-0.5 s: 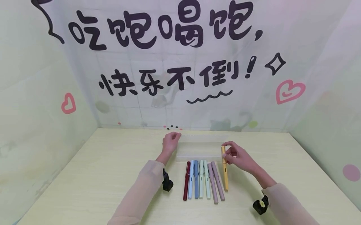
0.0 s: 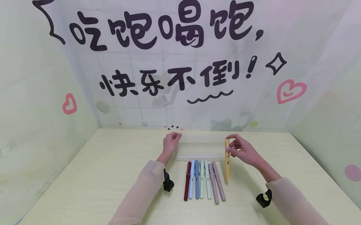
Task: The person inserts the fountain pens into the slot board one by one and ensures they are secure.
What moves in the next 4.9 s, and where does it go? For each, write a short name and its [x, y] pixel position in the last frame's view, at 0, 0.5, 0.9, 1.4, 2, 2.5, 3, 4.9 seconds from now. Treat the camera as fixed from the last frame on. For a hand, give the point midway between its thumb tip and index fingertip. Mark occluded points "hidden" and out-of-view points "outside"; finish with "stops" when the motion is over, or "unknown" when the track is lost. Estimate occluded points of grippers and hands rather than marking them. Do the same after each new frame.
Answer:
yellow fountain pen: [227, 160] [229, 152] [230, 146] [230, 139] [230, 138] [229, 140] stops
right hand: [222, 144] [223, 137] [225, 131] [225, 126] [225, 127] stops

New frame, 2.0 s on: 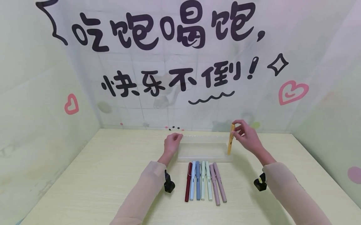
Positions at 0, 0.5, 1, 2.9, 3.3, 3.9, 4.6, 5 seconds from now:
right hand: [227, 128] [226, 130] [224, 131] [226, 130] [222, 142] [215, 157] [209, 166] [210, 167]

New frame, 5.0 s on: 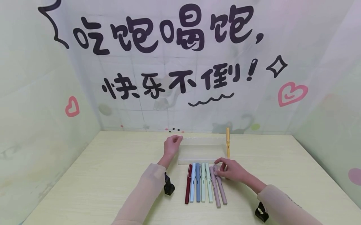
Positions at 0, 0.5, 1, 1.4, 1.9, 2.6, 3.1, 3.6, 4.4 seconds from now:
mauve fountain pen: [221, 184] [223, 186] [225, 186] [224, 185] [223, 179] [224, 166] [225, 158] [226, 149] [227, 139]
right hand: [210, 168] [212, 171] [212, 169] [212, 167] [212, 159] [215, 149] [217, 142] [220, 134] [224, 126]

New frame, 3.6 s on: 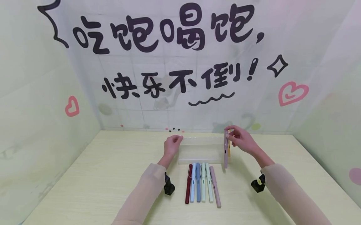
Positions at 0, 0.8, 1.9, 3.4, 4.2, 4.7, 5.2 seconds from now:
mauve fountain pen: [226, 149] [227, 139] [225, 143] stops
right hand: [220, 134] [224, 126] [219, 131] [218, 130] [218, 133] [215, 142] [213, 153]

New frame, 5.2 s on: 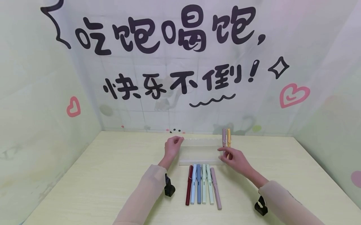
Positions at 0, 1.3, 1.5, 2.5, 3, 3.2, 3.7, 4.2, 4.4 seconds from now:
mauve fountain pen: [216, 188] [216, 188] [216, 188] [218, 187] [219, 186] [219, 185] [219, 179] [222, 169] [223, 165]
right hand: [214, 154] [206, 171] [206, 172] [210, 169] [211, 168] [212, 166] [212, 161] [214, 151] [215, 148]

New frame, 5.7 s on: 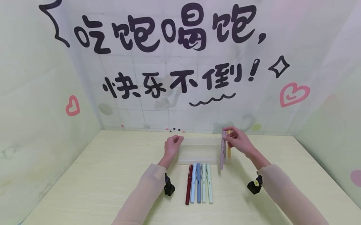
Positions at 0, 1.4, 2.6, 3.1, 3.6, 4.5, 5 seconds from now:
mauve fountain pen: [223, 150] [223, 143] [220, 144] stops

